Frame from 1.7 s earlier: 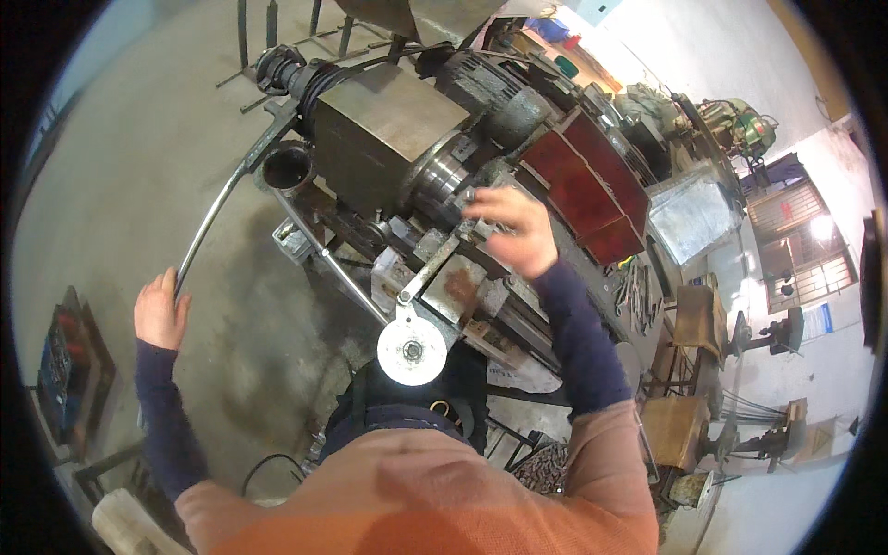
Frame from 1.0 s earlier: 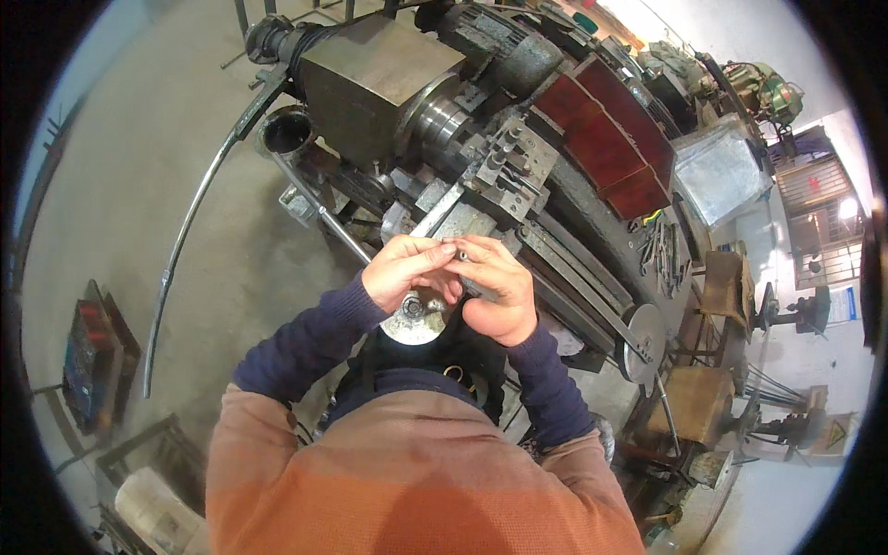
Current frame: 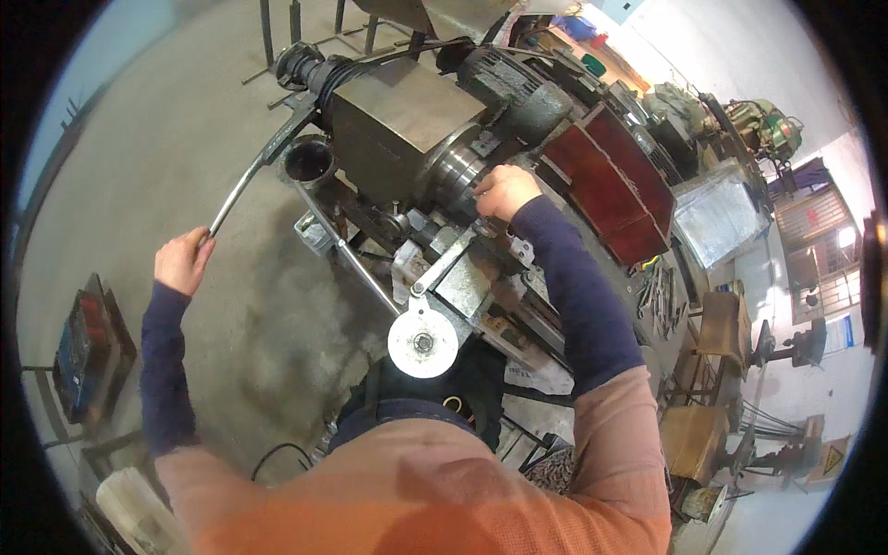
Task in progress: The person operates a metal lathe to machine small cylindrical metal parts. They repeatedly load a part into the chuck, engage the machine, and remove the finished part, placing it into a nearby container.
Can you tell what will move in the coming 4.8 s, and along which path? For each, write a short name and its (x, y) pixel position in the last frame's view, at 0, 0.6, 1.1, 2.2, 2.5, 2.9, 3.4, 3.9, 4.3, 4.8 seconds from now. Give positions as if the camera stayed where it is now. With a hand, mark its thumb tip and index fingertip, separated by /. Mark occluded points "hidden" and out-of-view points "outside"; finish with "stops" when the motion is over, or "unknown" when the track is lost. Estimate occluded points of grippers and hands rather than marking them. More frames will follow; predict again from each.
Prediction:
long curved chuck lever: (222, 215) (205, 214) (189, 172) (182, 183) stops
cross-slide lever with brass disc: (358, 268) (358, 268) (358, 268) (358, 268) (358, 268) (358, 268) (345, 270) stops
carriage feed lever with steel disc: hidden hidden hidden (627, 385) (647, 399) (652, 423) (642, 434) (622, 448) (636, 438) (626, 444)
lathe tool slide: (493, 257) (493, 257) (493, 257) (493, 257) (493, 257) (493, 257) (529, 222) (533, 219) (541, 227) (543, 229)
left hand: (209, 242)/(205, 229) (179, 253)/(177, 247) (206, 171)/(205, 154) (319, 236)/(319, 230) (304, 213)/(311, 208) (283, 223)/(278, 211) (309, 201)/(302, 199) (307, 208)/(298, 203) (306, 200)/(303, 201) (313, 201)/(311, 204)
right hand: (484, 205)/(483, 196) (489, 203)/(482, 194) (492, 203)/(483, 187) (640, 382)/(637, 366) (645, 386)/(643, 371) (646, 427)/(659, 415) (638, 454)/(641, 454) (607, 474)/(611, 480) (634, 458)/(638, 462) (616, 468)/(619, 475)

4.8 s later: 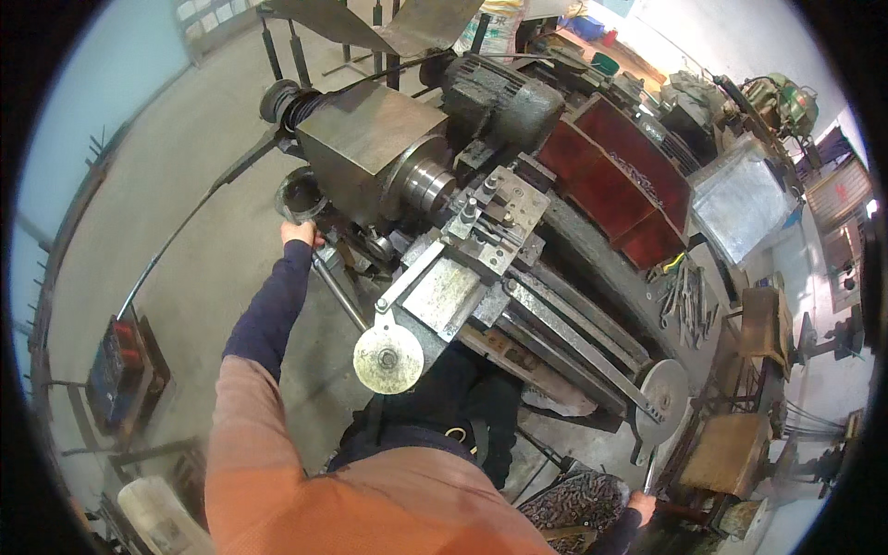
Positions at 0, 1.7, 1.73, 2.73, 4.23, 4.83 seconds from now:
small cylindrical metal part: hidden hidden hidden hidden (431, 280) (415, 249)
cross-slide lever with brass disc: (334, 289) (305, 324) (305, 324) (292, 323) stops
carriage feed lever with steel disc: (651, 468) (647, 476) (649, 476) (678, 440) (670, 468) (670, 468)
lathe tool slide: (493, 229) (482, 249) (480, 248) (494, 262) (477, 246) (477, 246)
left hand: (311, 226)/(310, 229) (235, 294)/(235, 295) (235, 294)/(236, 295) (319, 255)/(316, 248) (416, 269)/(433, 292) (393, 249)/(397, 261)
right hand: (640, 494)/(643, 501) (629, 499)/(636, 508) (635, 498)/(641, 506) (677, 465)/(689, 459) (446, 330)/(431, 292) (447, 283)/(432, 254)

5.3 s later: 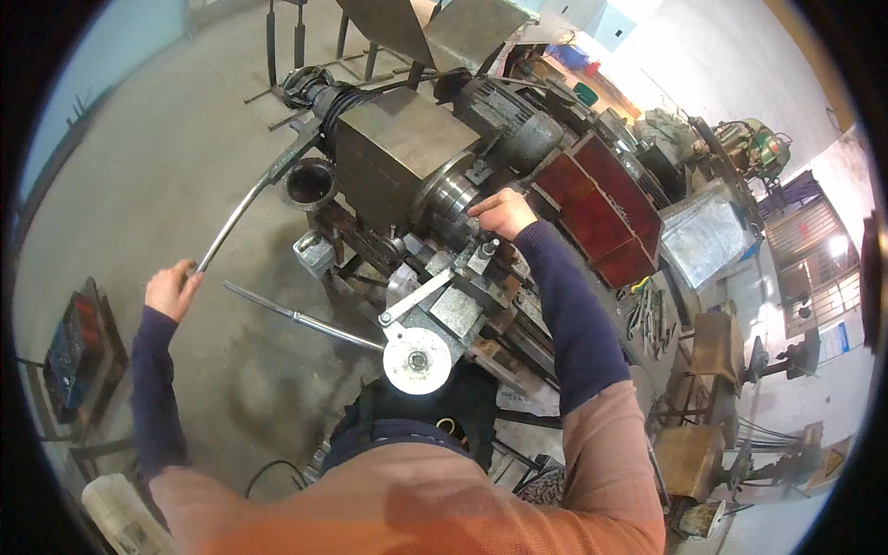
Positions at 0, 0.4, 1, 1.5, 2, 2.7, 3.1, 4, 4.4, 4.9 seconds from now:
long curved chuck lever: (222, 236) (196, 206) (199, 189) stops
cross-slide lever with brass disc: (319, 326) (319, 326) (319, 326) (319, 326) (314, 327) (305, 330) (303, 331) (358, 286) stops
carriage feed lever with steel disc: (658, 449) (658, 449) (658, 449) (646, 441) (633, 464) (623, 457) (623, 455) (633, 452) (632, 446) (656, 430)
lathe tool slide: (483, 266) (483, 266) (483, 266) (483, 266) (503, 258) (505, 252) (506, 252) (525, 242) (531, 242) (533, 243)
left hand: (199, 273)/(190, 265) (170, 233)/(168, 229) (286, 225)/(284, 220) (284, 240)/(285, 227) (217, 284)/(219, 282) (213, 285)/(212, 275) (211, 283)/(211, 275) (298, 216)/(288, 207) (298, 215)/(291, 206) (302, 210)/(293, 207)
right hand: (485, 223)/(472, 212) (484, 227)/(476, 218) (574, 268)/(566, 243) (644, 446)/(653, 433) (623, 483)/(628, 484) (604, 494)/(608, 498) (600, 497)/(604, 499) (615, 491)/(618, 495) (606, 492)/(611, 499) (643, 467)/(651, 469)

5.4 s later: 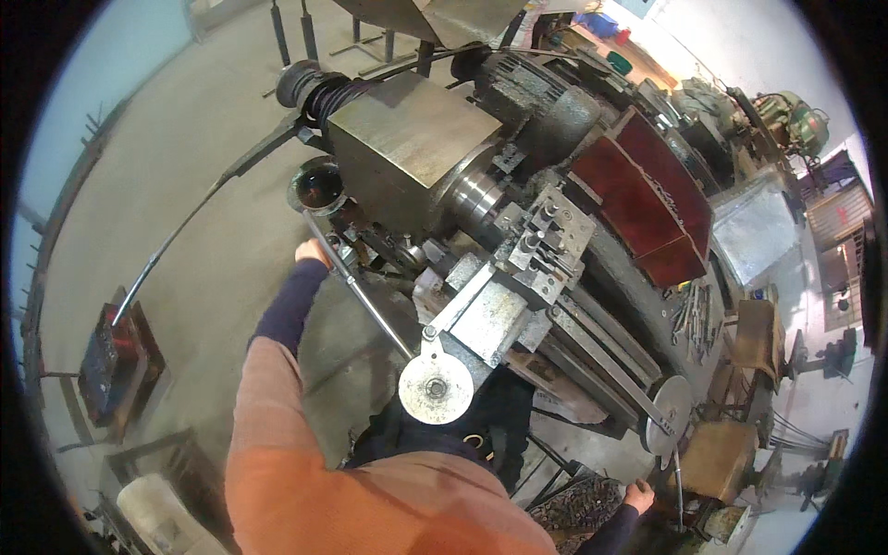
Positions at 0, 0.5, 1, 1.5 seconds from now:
small cylindrical metal part: hidden hidden (490, 208) (516, 234)
long curved chuck lever: (187, 219) (187, 219) (197, 221) (223, 261)
left hand: (322, 251)/(311, 244) (321, 254)/(314, 249) (181, 238)/(173, 245) (234, 293)/(215, 289)
right hand: (634, 478)/(641, 472) (694, 380)/(699, 359) (492, 221)/(492, 212) (527, 284)/(522, 250)

